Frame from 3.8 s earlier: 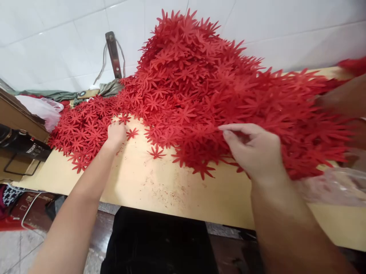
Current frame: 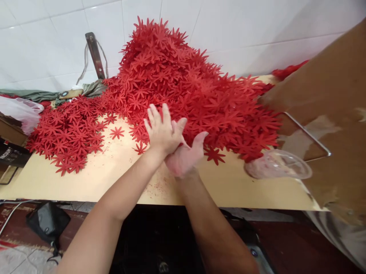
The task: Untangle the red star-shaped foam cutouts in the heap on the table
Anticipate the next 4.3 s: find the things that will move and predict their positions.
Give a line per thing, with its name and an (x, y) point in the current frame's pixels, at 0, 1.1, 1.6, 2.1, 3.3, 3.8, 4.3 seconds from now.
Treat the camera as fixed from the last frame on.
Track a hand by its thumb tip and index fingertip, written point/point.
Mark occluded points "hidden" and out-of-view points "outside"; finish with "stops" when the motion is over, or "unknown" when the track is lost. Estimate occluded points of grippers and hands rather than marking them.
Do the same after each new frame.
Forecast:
small stack of red star-shaped foam cutouts: hidden (157, 131) (159, 136) (163, 136) (159, 131) (149, 135) (159, 131)
left hand: (189, 124)/(170, 108) (168, 135)/(158, 127) (165, 132)/(158, 131) (169, 138)/(165, 134) (157, 132)/(152, 133) (148, 127)/(149, 133) (157, 130)/(155, 133)
right hand: (207, 127)/(170, 118) (273, 142)/(266, 145) (269, 162)/(283, 162) (225, 138)/(226, 136) (163, 135)/(166, 134) (172, 126)/(177, 132) (160, 136)/(162, 137)

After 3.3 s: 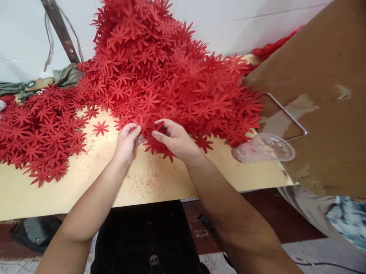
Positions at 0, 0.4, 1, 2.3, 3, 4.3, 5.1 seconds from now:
small stack of red star-shaped foam cutouts: (145, 126) (135, 132) (145, 126) (138, 123) (146, 124) (145, 123) (155, 130)
left hand: (143, 127)/(138, 129) (133, 122)/(135, 129) (143, 125)/(140, 129) (145, 125)/(139, 117) (139, 125)/(138, 126) (136, 125)/(136, 123) (152, 131)/(152, 132)
right hand: (149, 131)/(153, 128) (158, 120)/(164, 125) (146, 133)/(149, 133) (157, 123)/(159, 133) (153, 128)/(157, 133) (159, 127)/(164, 125) (154, 129)/(155, 129)

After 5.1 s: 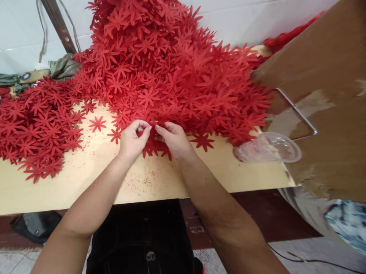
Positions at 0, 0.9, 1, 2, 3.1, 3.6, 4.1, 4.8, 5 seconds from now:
small stack of red star-shaped foam cutouts: (153, 127) (152, 125) (146, 122) (152, 125) (153, 125) (153, 124) (151, 124) (155, 122) (152, 119)
left hand: (149, 128)/(149, 128) (148, 125)/(147, 129) (139, 121)/(138, 126) (157, 129)/(151, 133) (154, 125)/(147, 131) (156, 127)/(146, 127) (153, 125)/(143, 132) (151, 125)/(145, 129) (147, 120)/(142, 127)
right hand: (151, 126)/(153, 126) (152, 125)/(157, 120) (158, 121)/(162, 118) (156, 121)/(158, 126) (167, 115)/(169, 129) (166, 117)/(166, 121) (162, 121)/(161, 112) (166, 119)/(168, 123) (167, 124)/(168, 117)

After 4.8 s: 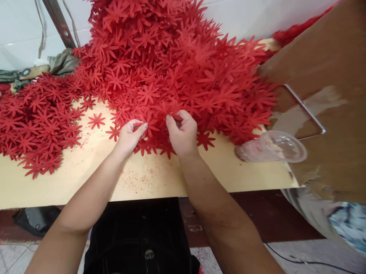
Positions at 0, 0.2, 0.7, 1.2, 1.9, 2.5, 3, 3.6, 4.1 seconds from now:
small stack of red star-shaped foam cutouts: (153, 119) (150, 116) (146, 123) (144, 124) (153, 124) (149, 120) (154, 122) (158, 120) (153, 122)
left hand: (149, 122)/(143, 126) (145, 117)/(141, 124) (151, 129)/(148, 115) (145, 120)/(147, 118) (159, 127)/(156, 122) (149, 122)/(142, 126) (157, 125)/(151, 127) (151, 123)/(149, 126) (152, 124)/(148, 126)
right hand: (165, 116)/(167, 120) (166, 121)/(167, 114) (150, 127)/(152, 119) (139, 140)/(141, 120) (154, 120)/(163, 138) (162, 118)/(169, 103) (157, 119)/(158, 117) (175, 111)/(175, 108) (154, 120)/(157, 123)

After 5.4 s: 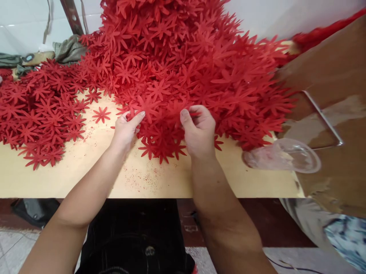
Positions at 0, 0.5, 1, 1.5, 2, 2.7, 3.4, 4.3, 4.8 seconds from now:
small stack of red star-shaped foam cutouts: (149, 109) (160, 119) (160, 116) (147, 109) (150, 116) (155, 118) (159, 117) (159, 113) (159, 119)
left hand: (149, 111)/(143, 114) (165, 119)/(158, 126) (166, 122)/(158, 116) (145, 108)/(139, 112) (154, 118)/(150, 113) (156, 114)/(150, 116) (153, 110)/(153, 112) (152, 112)/(150, 114) (162, 122)/(156, 129)
right hand: (180, 112)/(179, 115) (162, 123)/(161, 123) (165, 120)/(169, 125) (174, 116)/(178, 117) (176, 111)/(180, 118) (171, 117)/(172, 124) (187, 108)/(185, 123) (184, 111)/(190, 103) unknown

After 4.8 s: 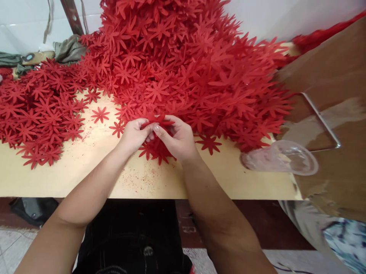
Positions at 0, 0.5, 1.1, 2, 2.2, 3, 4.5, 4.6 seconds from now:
small stack of red star-shaped foam cutouts: (157, 119) (163, 120) (162, 120) (164, 118) (156, 116) (161, 124) (170, 108) (171, 105)
left hand: (160, 123)/(154, 130) (161, 126)/(157, 128) (164, 123)/(158, 135) (165, 124)/(162, 124) (147, 113)/(146, 117) (162, 128)/(160, 131) (177, 107)/(166, 124) (180, 105)/(175, 123)

